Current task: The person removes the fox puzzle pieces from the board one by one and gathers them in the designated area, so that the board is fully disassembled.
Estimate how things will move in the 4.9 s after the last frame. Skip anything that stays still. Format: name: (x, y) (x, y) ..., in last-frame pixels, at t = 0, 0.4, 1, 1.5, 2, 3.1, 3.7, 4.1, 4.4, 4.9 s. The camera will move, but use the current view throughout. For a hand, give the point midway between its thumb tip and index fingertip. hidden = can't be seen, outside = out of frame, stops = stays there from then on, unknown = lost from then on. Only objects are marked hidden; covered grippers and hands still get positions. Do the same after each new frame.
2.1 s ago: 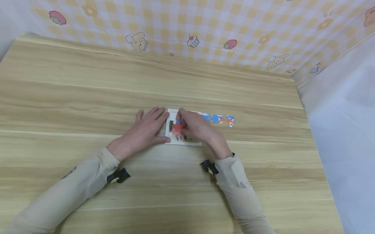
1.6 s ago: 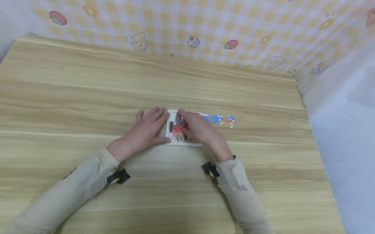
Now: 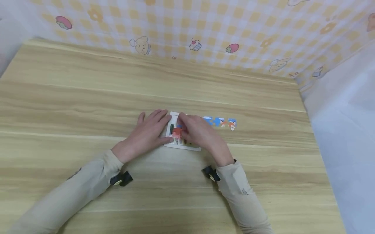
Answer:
puzzle piece with tree trunk and fox tail: (175, 131) (175, 130) (175, 131) (174, 130) (176, 129) (212, 127) (209, 133) stops
right hand: (177, 130) (178, 130) (177, 130) (176, 127) (180, 129) (217, 130) (214, 135) stops

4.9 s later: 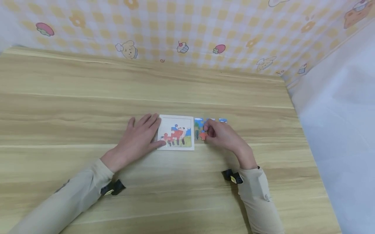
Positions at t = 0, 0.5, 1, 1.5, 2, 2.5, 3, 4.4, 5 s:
right hand: (205, 135) (205, 135) (204, 135) (202, 134) (177, 129) (175, 134) stops

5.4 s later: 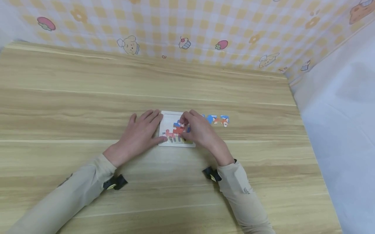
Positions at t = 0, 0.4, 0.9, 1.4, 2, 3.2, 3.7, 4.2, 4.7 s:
puzzle piece with orange fox body: (179, 127) (179, 127) (180, 127) (185, 124) (204, 122) (216, 130) stops
right hand: (178, 131) (178, 130) (179, 129) (185, 126) (205, 121) (217, 132) stops

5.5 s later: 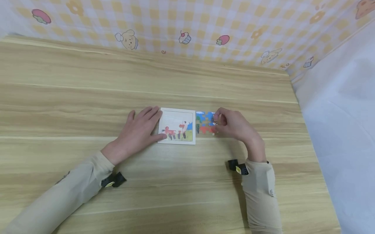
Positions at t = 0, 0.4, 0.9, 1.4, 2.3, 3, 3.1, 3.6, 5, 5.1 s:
puzzle piece with white fox chest and blue sky: (187, 125) (187, 125) (187, 126) (188, 126) (187, 125) (200, 120) (204, 119) (220, 120) (226, 127) (226, 127)
right hand: (212, 126) (191, 128) (188, 129) (188, 129) (189, 127) (201, 122) (204, 122) (223, 123) (228, 130) (228, 130)

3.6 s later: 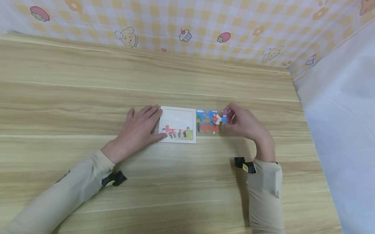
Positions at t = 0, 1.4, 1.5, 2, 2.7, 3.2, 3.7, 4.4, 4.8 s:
puzzle piece with white fox chest and blue sky: (221, 119) (226, 126) stops
right hand: (223, 121) (229, 128) (229, 129) (228, 129) (228, 129) (205, 130) (172, 132) (169, 133) (169, 133)

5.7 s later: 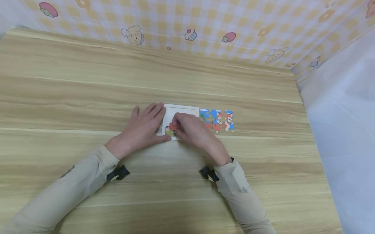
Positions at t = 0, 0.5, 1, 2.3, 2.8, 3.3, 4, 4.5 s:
puzzle piece with grass and orange tail: (171, 130) (171, 129) (174, 127) (207, 133) (206, 138) stops
right hand: (171, 129) (171, 129) (176, 127) (210, 136) (208, 139) (206, 139) (207, 137) (201, 135)

